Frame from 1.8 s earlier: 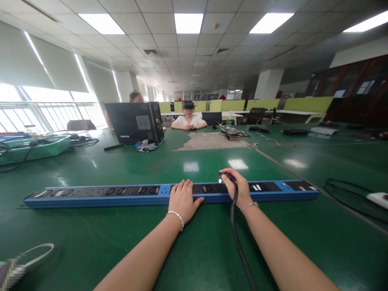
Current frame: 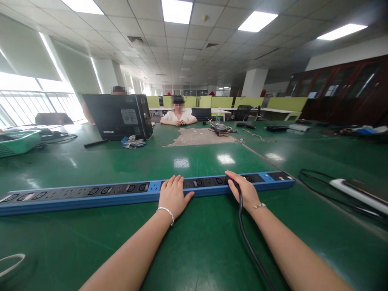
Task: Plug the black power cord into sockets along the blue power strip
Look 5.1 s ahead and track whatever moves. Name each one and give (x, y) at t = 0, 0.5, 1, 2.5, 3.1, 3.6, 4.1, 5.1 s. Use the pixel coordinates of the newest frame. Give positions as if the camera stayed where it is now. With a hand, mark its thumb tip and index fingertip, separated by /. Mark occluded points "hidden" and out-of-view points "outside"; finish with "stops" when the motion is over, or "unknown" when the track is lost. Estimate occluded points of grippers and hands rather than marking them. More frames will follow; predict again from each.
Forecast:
black power cord: (242, 227) (242, 226) (241, 223) (283, 223) (284, 224) (285, 223) (286, 221) (279, 220)
right hand: (231, 181)/(225, 174) (230, 180)/(225, 173) (228, 179)/(228, 171) (259, 171)/(261, 174) (259, 171)/(260, 175) (258, 171)/(259, 174) (257, 170)/(258, 173) (256, 174)/(259, 171)

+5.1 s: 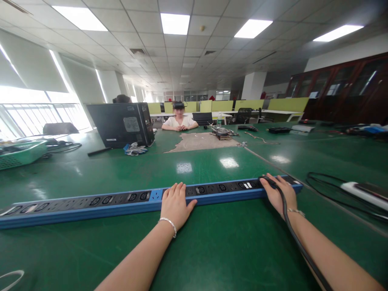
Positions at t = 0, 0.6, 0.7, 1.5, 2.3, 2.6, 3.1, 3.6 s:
black power cord: (292, 231) (287, 230) (289, 229) (316, 236) (307, 240) (305, 238) (302, 229) (306, 231)
right hand: (263, 180)/(265, 177) (264, 181)/(265, 178) (264, 181)/(265, 179) (288, 175)/(286, 173) (274, 179)/(273, 179) (272, 181)/(275, 178) (294, 179)/(290, 174) (276, 179)/(277, 181)

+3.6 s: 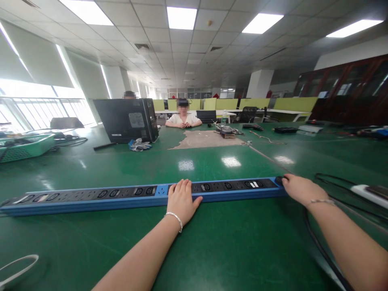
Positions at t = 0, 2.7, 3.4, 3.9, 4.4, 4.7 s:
black power cord: (312, 232) (310, 219) (314, 231) (344, 248) (327, 251) (323, 249)
right hand: (282, 179)/(282, 181) (275, 174)/(276, 181) (277, 175)/(275, 177) (291, 167)/(295, 175) (271, 173)/(277, 179) (269, 173)/(275, 178)

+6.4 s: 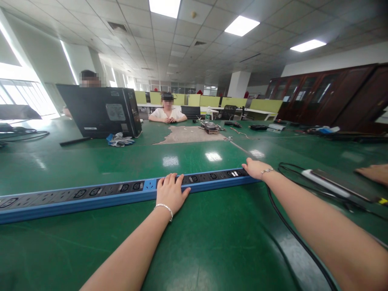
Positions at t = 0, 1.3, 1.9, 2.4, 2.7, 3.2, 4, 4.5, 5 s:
black power cord: (287, 226) (281, 228) (285, 222) (282, 230) (262, 230) (255, 228) (254, 232) (252, 229) (253, 228)
right hand: (243, 164)/(248, 166) (245, 166)/(249, 170) (242, 166)/(248, 172) (234, 158)/(239, 166) (221, 166)/(223, 172) (222, 166)/(224, 172) (220, 169)/(223, 174) stops

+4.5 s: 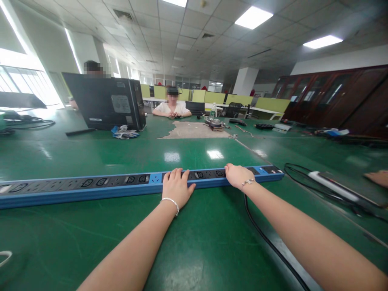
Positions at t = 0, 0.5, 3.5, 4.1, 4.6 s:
black power cord: (257, 227) (257, 226) hidden (200, 230) (196, 230)

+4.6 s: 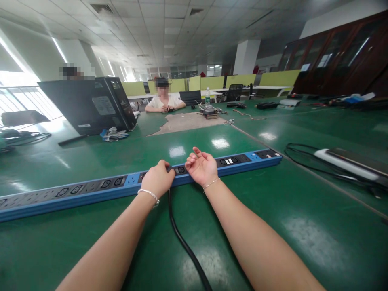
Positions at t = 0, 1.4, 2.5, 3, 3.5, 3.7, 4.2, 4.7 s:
black power cord: (175, 228) (179, 236) (179, 236) (179, 235) (178, 233) (178, 232) (179, 230) (167, 221)
left hand: (172, 170)/(169, 166) (184, 179)/(172, 166) (186, 185)/(171, 165) (186, 186)/(171, 164) (175, 170)/(172, 165) (172, 170)/(171, 165) (171, 171)/(170, 165) (155, 158)/(154, 148)
right hand: (201, 153)/(195, 150) (196, 153)/(192, 150) (196, 153)/(192, 150) (196, 153)/(192, 150) (190, 145)/(186, 148) (186, 151)/(186, 155) (184, 154)/(186, 158) (184, 155)/(185, 159)

